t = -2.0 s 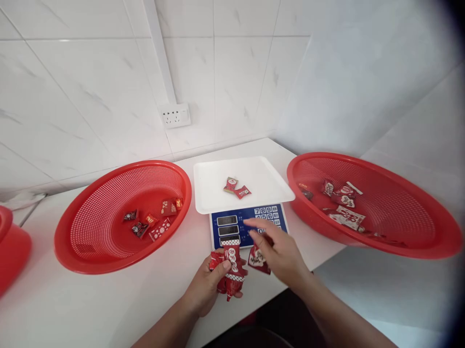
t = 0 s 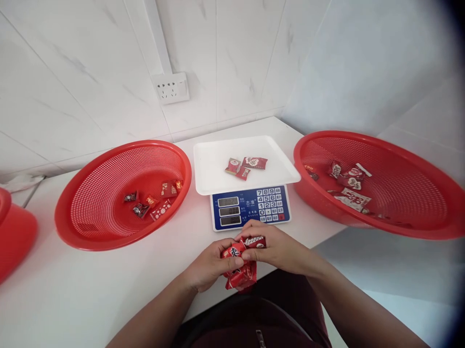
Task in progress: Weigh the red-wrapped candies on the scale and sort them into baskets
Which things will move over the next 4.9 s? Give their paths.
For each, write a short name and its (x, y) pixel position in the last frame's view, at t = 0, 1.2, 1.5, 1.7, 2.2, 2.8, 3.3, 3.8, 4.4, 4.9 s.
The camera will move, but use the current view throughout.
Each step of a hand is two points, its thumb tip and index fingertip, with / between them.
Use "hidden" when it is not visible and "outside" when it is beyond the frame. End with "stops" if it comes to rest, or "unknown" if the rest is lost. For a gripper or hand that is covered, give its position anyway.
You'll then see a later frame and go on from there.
red candy packet with white patterned edges: (254, 243) (268, 171) (284, 221) (276, 248) (278, 235) (281, 232) (281, 233) (280, 233) (280, 233) (285, 224)
long red candy packet: (236, 250) (249, 169) (254, 170) stops
square bright red candy packet: (243, 276) (237, 264) (243, 265) (243, 263) (236, 253) (238, 256) stops
small red candy: hidden hidden hidden (252, 254) (260, 234) (261, 230) (261, 231) (260, 231) (260, 231) (264, 223)
left hand: (245, 259)/(245, 253) (241, 253)/(245, 241) (248, 274)/(249, 247) (247, 265)/(248, 248) (239, 253)/(241, 239) (245, 277)/(246, 245) (245, 257)/(247, 248) (241, 251)/(248, 247) (245, 265)/(247, 250) (246, 261)/(251, 257)
right hand: (242, 251)/(238, 245) (263, 171)/(256, 165) (265, 225)/(259, 217) (260, 254)/(252, 240) (262, 237)/(259, 224) (263, 233)/(262, 223) (264, 233)/(261, 222) (263, 233)/(261, 224) (263, 234)/(261, 225) (267, 226)/(266, 215)

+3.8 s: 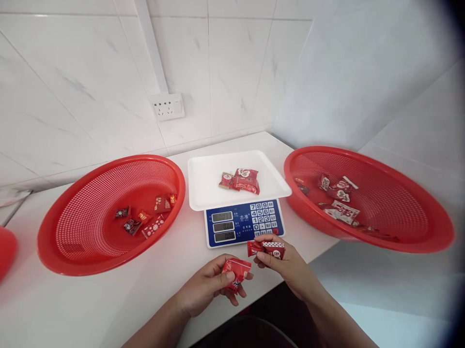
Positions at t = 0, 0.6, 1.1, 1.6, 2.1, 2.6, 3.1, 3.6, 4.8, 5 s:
red candy packet with white patterned edges: (274, 250) (273, 251) (278, 242) (273, 199) (275, 204) (273, 210) (271, 211) (268, 214) (330, 257) (316, 265)
square bright red candy packet: (235, 273) (233, 273) (235, 276) (237, 281) (232, 269) (235, 275) (231, 272) (232, 274) (233, 169) (232, 170)
small red candy: (254, 248) (254, 249) (257, 240) (254, 196) (256, 200) (254, 206) (252, 208) (250, 211) (303, 248) (288, 261)
left hand: (235, 272)/(243, 266) (238, 288)/(241, 269) (239, 283)/(246, 278) (243, 290)/(249, 287) (235, 272)/(240, 274) (246, 297)/(242, 278) (243, 291)/(238, 275) (244, 287)/(237, 278) (242, 166)/(240, 163) (276, 237)/(271, 227)
right hand: (257, 251)/(255, 240) (257, 252)/(256, 242) (260, 243)/(260, 231) (258, 200)/(258, 193) (261, 204)/(258, 196) (258, 209)/(256, 203) (256, 212)/(255, 204) (254, 214)/(252, 206) (309, 253)/(302, 245) (295, 265)/(287, 256)

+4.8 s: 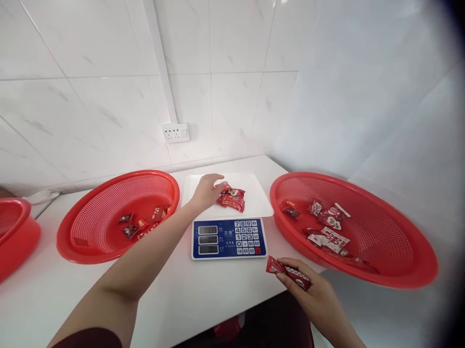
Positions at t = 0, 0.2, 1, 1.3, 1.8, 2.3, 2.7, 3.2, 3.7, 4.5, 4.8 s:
red candy packet with white patterned edges: (297, 277) (282, 284) (246, 286) (249, 286) (251, 277) (266, 294) (272, 298) (279, 281) (255, 280) (250, 289) (249, 292)
small red candy: (274, 266) (259, 276) (224, 282) (225, 283) (221, 274) (216, 270) (218, 273) (220, 275) (225, 284) (225, 292) (225, 288)
left hand: (226, 185)/(227, 183) (242, 249)/(244, 241) (232, 282)/(229, 288) (234, 286)/(230, 288) (226, 276)/(222, 290) (217, 267)/(219, 282) (220, 270)/(221, 286) (222, 273)/(221, 289) (228, 285)/(225, 295) (234, 297)/(230, 308) (234, 294)/(227, 307)
right hand: (277, 271)/(275, 264) (262, 280)/(259, 272) (230, 284)/(231, 288) (232, 282)/(234, 288) (237, 277)/(233, 261) (258, 316)/(236, 249) (266, 331)/(240, 257) (250, 283)/(251, 290) (237, 279)/(238, 284) (232, 289)/(234, 298) (230, 293)/(237, 303)

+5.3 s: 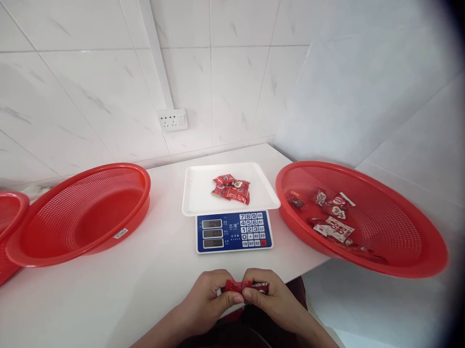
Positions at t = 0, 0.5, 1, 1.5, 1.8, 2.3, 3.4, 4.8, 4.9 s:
red candy packet with white patterned edges: (260, 287) (272, 271) (270, 274) (270, 274) (273, 276) (272, 273) (270, 275) (262, 274) (264, 271)
small red candy: (235, 287) (264, 258) (261, 261) (262, 261) (263, 261) (261, 258) (261, 264) (237, 249) (228, 219)
red plastic basket with sticker: (83, 215) (83, 215) (104, 210) (107, 208) stops
left hand: (245, 293)/(238, 304) (161, 218)/(150, 201) (155, 222)/(149, 208) (224, 199)/(226, 189) (229, 199)/(225, 188) (231, 179)/(233, 179) (211, 247)/(202, 263) (238, 252)/(241, 245) (230, 226)/(230, 220)
right hand: (239, 289)/(248, 302) (270, 257)/(264, 266) (267, 257)/(264, 269) (267, 257)/(263, 269) (270, 258)/(265, 268) (268, 255)/(264, 265) (267, 258)/(263, 270) (252, 268)/(244, 268) (255, 264)/(246, 262)

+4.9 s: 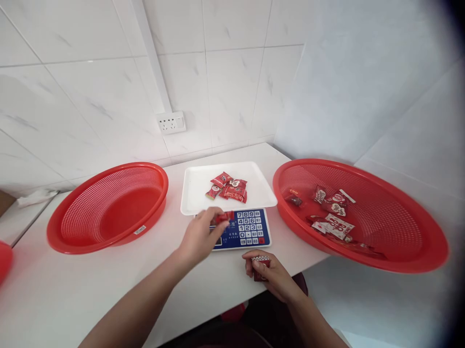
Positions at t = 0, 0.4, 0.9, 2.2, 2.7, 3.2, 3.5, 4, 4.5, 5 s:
red candy packet with white round logo: (238, 184) (238, 184) (238, 184) (238, 184) (238, 184) (238, 184) (238, 184) (230, 172) (135, 170) (147, 204)
long red candy packet: (235, 194) (235, 194) (235, 194) (235, 194) (235, 194) (235, 194) (235, 194) (233, 180) (143, 178) hidden
small red candy: (225, 217) (218, 202) (218, 202) (219, 198) (209, 192) hidden hidden hidden hidden hidden
left hand: (226, 224)/(227, 218) (201, 211)/(203, 213) (188, 252)/(177, 270) (220, 202)/(219, 200) (207, 195)/(212, 190) (181, 189)/(181, 176) (239, 203)/(240, 180) (235, 181)/(228, 181) (151, 177)/(140, 180) (226, 190)/(225, 186)
right hand: (252, 261)/(243, 259) (254, 261)/(248, 262) (253, 262)/(252, 269) (254, 267)/(247, 260) stops

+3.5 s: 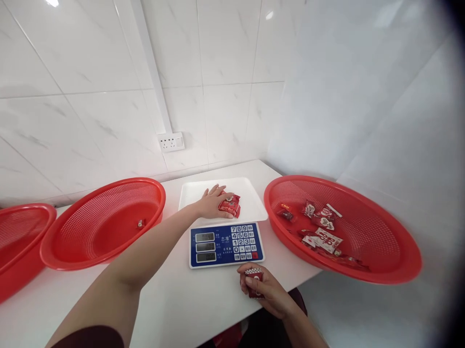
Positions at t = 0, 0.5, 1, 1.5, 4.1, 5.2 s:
red candy packet with white patterned edges: (254, 281) (253, 281) (254, 281) (255, 281) (250, 271) (215, 194)
red candy packet with white round logo: (232, 199) (225, 187) (137, 185) (145, 218) hidden hidden
long red candy packet: (230, 208) (227, 195) (143, 193) hidden hidden hidden
left hand: (233, 217)/(233, 195) (229, 196)/(223, 196) (151, 191)/(141, 195) (220, 205)/(220, 201) unknown
right hand: (246, 278)/(241, 272) (246, 277)/(240, 271) (246, 278)/(240, 272) (247, 276)/(241, 271) (240, 263)/(234, 253) (313, 250)/(301, 229)

